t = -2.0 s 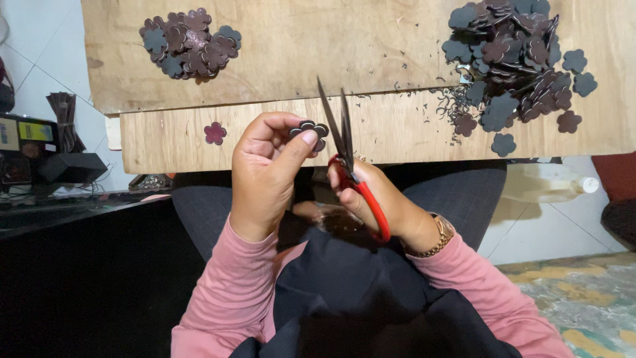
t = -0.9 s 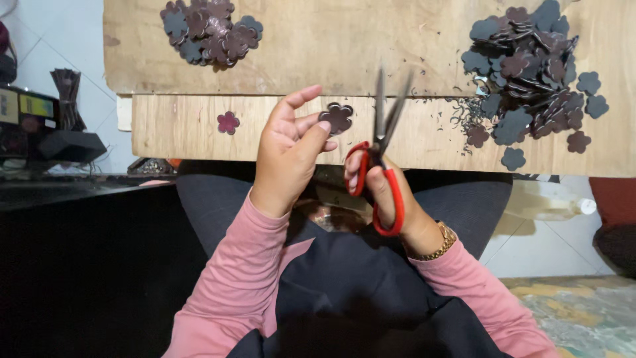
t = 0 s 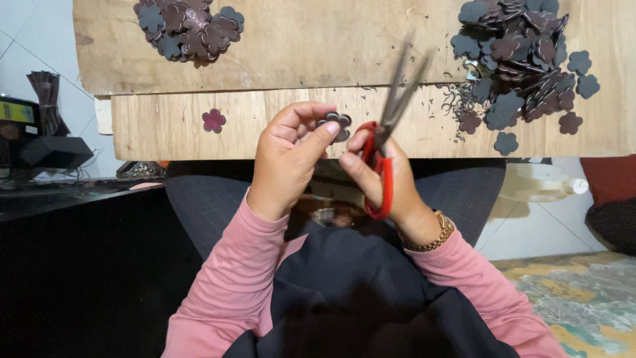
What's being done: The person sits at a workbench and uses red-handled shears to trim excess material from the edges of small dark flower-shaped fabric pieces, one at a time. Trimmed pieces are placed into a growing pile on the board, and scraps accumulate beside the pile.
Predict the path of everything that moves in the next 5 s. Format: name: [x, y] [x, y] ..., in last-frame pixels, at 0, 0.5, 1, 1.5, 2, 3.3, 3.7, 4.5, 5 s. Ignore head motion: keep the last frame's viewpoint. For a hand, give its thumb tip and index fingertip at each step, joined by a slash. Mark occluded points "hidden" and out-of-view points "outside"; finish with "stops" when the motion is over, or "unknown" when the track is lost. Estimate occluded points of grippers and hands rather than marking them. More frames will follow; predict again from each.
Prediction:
red-handled shears: [382, 134] [350, 157] [355, 160] [355, 162] [355, 161] [347, 164] [345, 166] [350, 159] [346, 168]
dark brown fabric flower: [335, 126] [336, 136] [340, 139] [342, 143] [343, 142] [318, 140] [318, 141] [310, 131] [314, 136]
left hand: [331, 127]/[332, 111] [331, 130]/[326, 122] [332, 132]/[331, 124] [335, 139]/[334, 130] [339, 138]/[334, 133] [323, 139]/[309, 109] [323, 139]/[309, 106] [319, 139]/[306, 102] [322, 140]/[314, 121]
right hand: [345, 159]/[354, 147] [325, 193]/[328, 165] [341, 194]/[333, 179] [338, 193]/[338, 176] [342, 183]/[337, 175] [344, 191]/[336, 187] [342, 192]/[339, 186] [343, 182]/[341, 182] [341, 196]/[339, 184]

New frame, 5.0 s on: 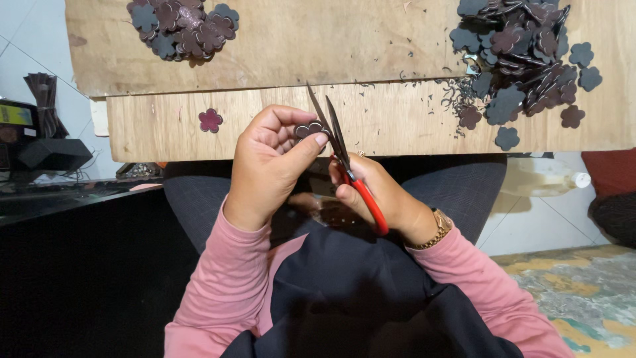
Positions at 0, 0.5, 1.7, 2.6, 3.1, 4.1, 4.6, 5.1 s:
dark brown fabric flower: [312, 134] [309, 135] [317, 127] [328, 139] [328, 139] [328, 144] stops
left hand: [320, 138]/[312, 119] [317, 139]/[305, 118] [322, 134]/[308, 113] [330, 143]/[329, 129] stops
right hand: [340, 195]/[338, 182] [337, 189]/[342, 188] [338, 193]/[330, 171] [343, 190]/[326, 160] [340, 193]/[326, 158] [343, 193]/[332, 173] stops

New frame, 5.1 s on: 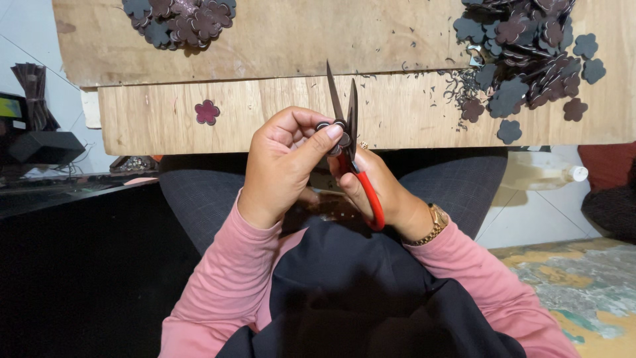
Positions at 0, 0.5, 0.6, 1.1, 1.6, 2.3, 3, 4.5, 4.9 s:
dark brown fabric flower: [333, 136] [324, 133] [323, 133] [314, 132] [310, 126] [312, 128] [308, 124] [321, 129] [337, 140]
left hand: [332, 131]/[331, 126] [328, 129]/[327, 121] [326, 129]/[328, 121] [320, 131]/[314, 117] [317, 133]/[304, 109] [314, 134]/[298, 104] [311, 131]/[291, 96] [316, 131]/[311, 115] [331, 142]/[326, 128]
right hand: [346, 183]/[330, 165] [346, 181]/[341, 176] [345, 180]/[341, 175] [343, 184]/[344, 183] [341, 185]/[345, 184] [343, 192]/[338, 177] [338, 188]/[346, 182] [349, 189]/[331, 176] [352, 190]/[332, 173]

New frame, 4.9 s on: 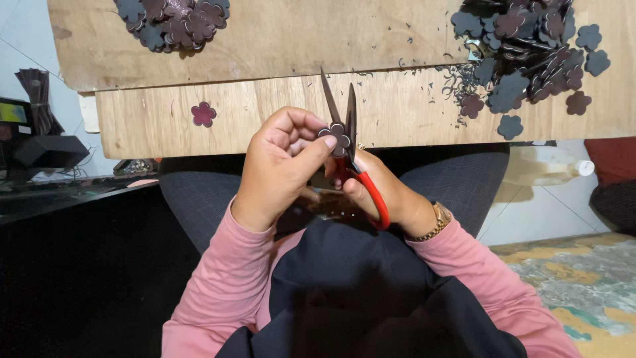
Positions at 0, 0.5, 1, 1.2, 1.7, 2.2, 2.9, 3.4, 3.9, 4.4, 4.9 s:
red-handled shears: [351, 159] [351, 158] [351, 156] [351, 155] [365, 138] [405, 116] [367, 132] [342, 161] stops
dark brown fabric flower: [334, 139] [334, 137] [335, 135] [337, 134] [319, 123] [335, 134] [328, 128] [310, 132] [313, 134] [310, 134] [305, 138]
left hand: [328, 141]/[322, 128] [331, 140]/[331, 123] [333, 139]/[329, 123] [334, 138]/[331, 122] [313, 125]/[313, 108] [333, 142]/[321, 93] [324, 128]/[325, 120] [316, 136]/[305, 111] [320, 134]/[297, 108] [316, 136]/[294, 110] [309, 141]/[287, 110]
right hand: [349, 189]/[330, 173] [350, 185]/[329, 164] [342, 178]/[328, 163] [345, 179]/[327, 159] [363, 165]/[341, 153] [360, 138]/[363, 129] [335, 163]/[344, 152] [327, 197]/[321, 156] [331, 192]/[334, 176] [337, 186]/[343, 184] [339, 190]/[339, 184]

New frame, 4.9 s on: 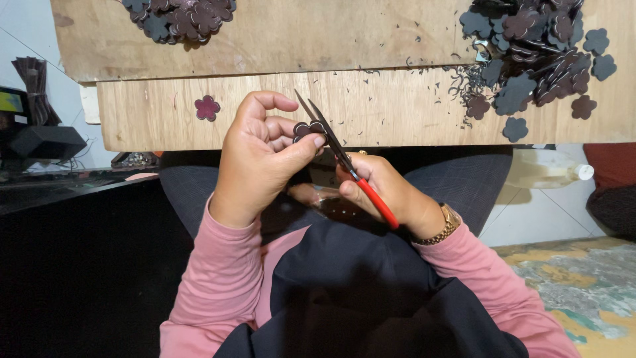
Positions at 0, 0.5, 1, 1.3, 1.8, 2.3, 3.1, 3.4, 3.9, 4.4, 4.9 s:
red-handled shears: [344, 162] [342, 164] [352, 158] [350, 160] [352, 161] [356, 159] [353, 158] [350, 157] [390, 120] [465, 71] [469, 80]
dark brown fabric flower: [310, 135] [303, 136] [312, 125] [325, 130] [335, 137] [344, 138] [336, 137] [327, 138] [320, 120] [324, 108] [254, 58]
left hand: [314, 137]/[293, 106] [309, 139]/[288, 105] [307, 126]/[295, 104] [322, 128]/[316, 117] [328, 138]/[321, 128] [337, 140]/[329, 133] [331, 137]/[322, 131] [321, 134]/[314, 124] [310, 114]/[318, 87] [324, 121]/[318, 75] [251, 41]/[246, 33]
right hand: [343, 189]/[342, 182] [336, 191]/[332, 181] [350, 189]/[341, 178] [345, 193]/[336, 174] [350, 195]/[336, 177] [353, 187]/[338, 169] [351, 183]/[347, 180] [340, 179]/[345, 176] [375, 126]/[364, 136] [475, 54]/[420, 77] [467, 74]/[427, 90]

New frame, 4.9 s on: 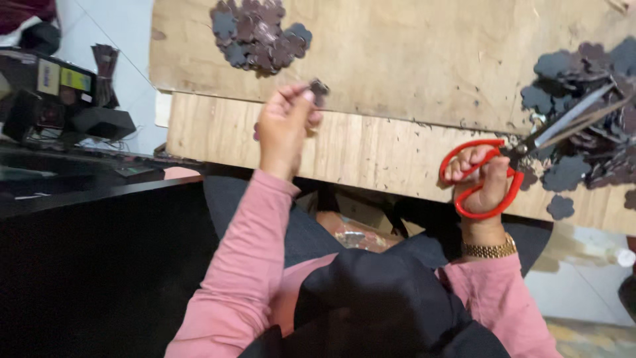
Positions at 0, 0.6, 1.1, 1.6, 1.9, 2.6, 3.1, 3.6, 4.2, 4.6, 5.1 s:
red-handled shears: [521, 150] [520, 150] [520, 151] [510, 151] [514, 159] [568, 246] [573, 243] [562, 241] [568, 176] [605, 186] [592, 182]
dark brown fabric flower: [316, 93] [281, 65] stops
dark brown fabric flower: [527, 178] [527, 178] [527, 178] [527, 178] [527, 178] [527, 178] [524, 173] [528, 158] [522, 170] [545, 168] [524, 168]
left hand: [315, 78]/[312, 68] [289, 90]/[264, 55] [377, 135]/[351, 80] [385, 132]/[356, 77] [437, 137]/[422, 79] [532, 187]/[532, 158] [544, 179]/[545, 152] [554, 140]/[559, 133] [550, 153]/[534, 156] [542, 141]/[534, 142] [533, 146]/[527, 153]
right hand: [520, 145]/[475, 150] [508, 136]/[476, 146] [514, 125]/[479, 135] [492, 110]/[474, 126] [499, 119]/[475, 136] [589, 242]/[524, 214] [583, 225]/[532, 204] [546, 203]/[525, 204] [516, 133]/[545, 131] [560, 132]/[580, 137] [540, 135]/[566, 141]

